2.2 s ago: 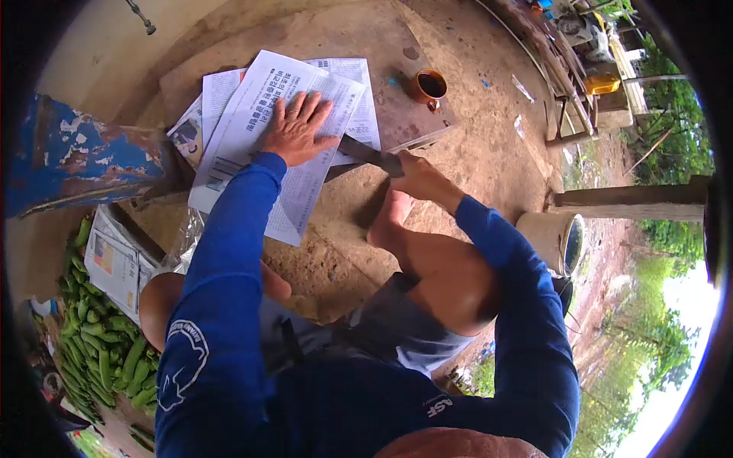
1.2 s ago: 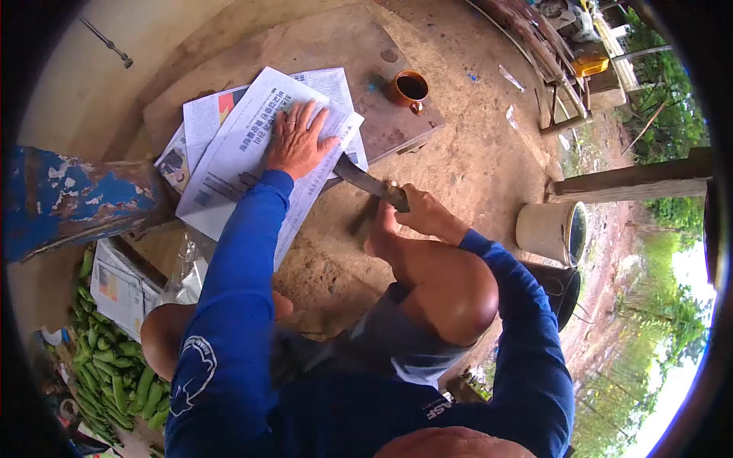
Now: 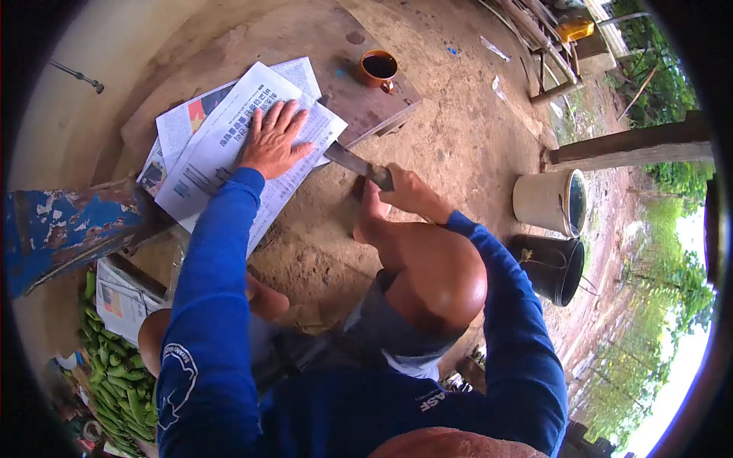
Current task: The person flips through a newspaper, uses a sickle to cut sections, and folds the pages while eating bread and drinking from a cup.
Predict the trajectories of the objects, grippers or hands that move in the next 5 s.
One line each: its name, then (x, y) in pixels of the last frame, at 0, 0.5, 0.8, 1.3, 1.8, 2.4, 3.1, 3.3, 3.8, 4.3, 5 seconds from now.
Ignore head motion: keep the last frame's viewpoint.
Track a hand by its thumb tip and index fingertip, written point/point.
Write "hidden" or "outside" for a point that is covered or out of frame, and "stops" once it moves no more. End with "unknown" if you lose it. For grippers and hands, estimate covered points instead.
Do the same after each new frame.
curved sickle with long handle: (366, 169) (371, 169) (383, 182) (391, 182) (439, 210) (425, 198) (420, 204) stops
folded newspaper section: (246, 154) (250, 151) (252, 150) (253, 149) (255, 146) (246, 157) (228, 112) (170, 136) (227, 194) (204, 107) (267, 172)
right hand: (384, 194)/(388, 174) (390, 195)/(394, 174) (408, 210)/(406, 190) (412, 206)/(410, 184) (450, 237)/(457, 224) (375, 179)/(379, 172) (426, 168)/(419, 143) (349, 102)/(338, 106) (281, 112)/(277, 119) (284, 102)/(287, 101) (339, 161)/(332, 161)

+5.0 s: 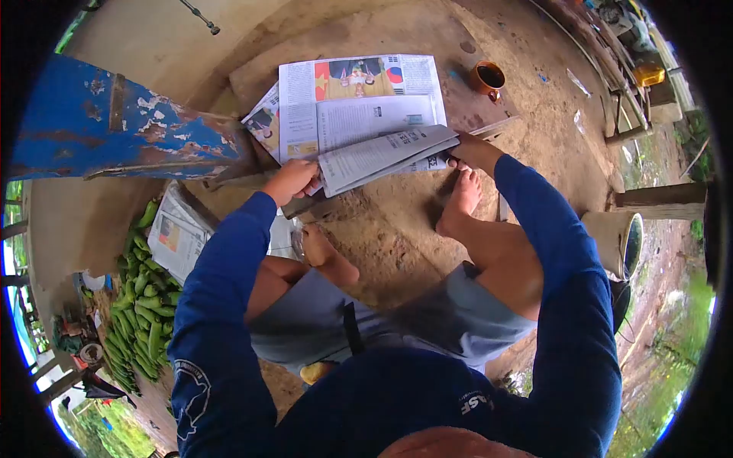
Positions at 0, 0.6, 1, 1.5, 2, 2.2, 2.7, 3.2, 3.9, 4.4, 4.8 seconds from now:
folded newspaper section: (381, 143) (378, 141) (380, 141) (382, 118) (400, 124) (401, 128) (385, 90) (368, 83) (336, 74) (307, 63) (293, 54)
left hand: (318, 163)/(317, 179) (327, 160)/(321, 180) (339, 180)/(319, 182) (357, 121)/(353, 96) (373, 111)/(378, 111) (379, 117)/(381, 104) (347, 96)/(352, 75) (329, 84)/(336, 67) (287, 71)/(291, 44) (251, 66)/(254, 40) (240, 62)/(241, 37)
right hand: (447, 150)/(440, 150) (426, 146)/(434, 155) (437, 134)/(445, 130) (435, 96)/(435, 90) (437, 86)/(440, 77) (428, 68)/(435, 49) (439, 87)/(411, 59) (426, 57)/(415, 49) (420, 73)/(404, 74) (412, 114)/(404, 103) (420, 112)/(413, 111)

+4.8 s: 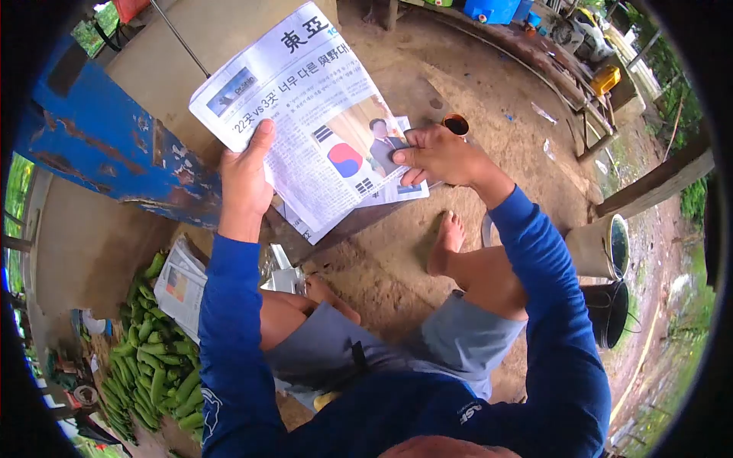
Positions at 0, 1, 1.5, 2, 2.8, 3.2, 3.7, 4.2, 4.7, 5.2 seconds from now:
folded newspaper section: (304, 120) (374, 143) (381, 154) (381, 152) (365, 139) (354, 127) (323, 125) (355, 139) (314, 156) (317, 137)
left hand: (269, 124)/(266, 106) (343, 155)/(343, 137) (353, 159)/(354, 144) (357, 161)/(359, 147) (329, 149)/(324, 126) (311, 138)/(304, 118) (278, 126)/(275, 112) (320, 155)/(331, 144) (300, 167)/(305, 162) (283, 145)/(301, 139)
right hand: (394, 158)/(390, 159) (432, 100)/(414, 105) (456, 85)/(437, 93) (455, 84)/(437, 92) (421, 117)/(411, 122) (413, 128)/(408, 138) (403, 139)/(405, 147) (414, 122)/(414, 127) (514, 213)/(516, 218) (450, 221)/(454, 214)

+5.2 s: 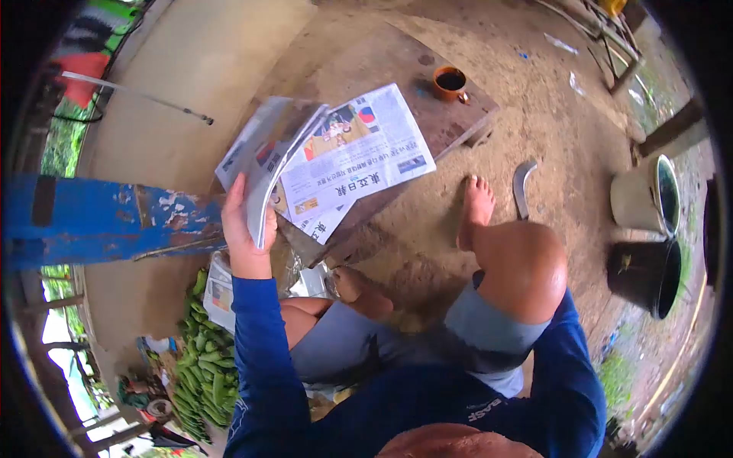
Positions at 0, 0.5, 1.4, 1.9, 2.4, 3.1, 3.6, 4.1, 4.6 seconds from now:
curved sickle with long handle: (521, 202) (534, 197) outside (384, 50) (422, 159) (434, 185) (424, 184) (418, 212) (407, 213)
folded newspaper section: (269, 155) (257, 171) (240, 151) (264, 224) (234, 236) (239, 250) (263, 240) (308, 220) (309, 213)
left hand: (237, 177)/(253, 163) (226, 189)/(237, 175) (232, 220)/(226, 205) (238, 237)/(220, 217) (211, 241)/(200, 225) (198, 255)/(185, 240) (216, 247)/(210, 229) (279, 229)/(285, 218) (277, 236)/(282, 218)
right hand: (473, 188)/(477, 179) (514, 215)/(521, 197) (364, 70)/(356, 45) (384, 130)/(382, 92) (476, 170)/(440, 131) (493, 186)/(455, 153) (472, 179)/(445, 143) (453, 210)/(435, 188) (439, 217)/(429, 197)

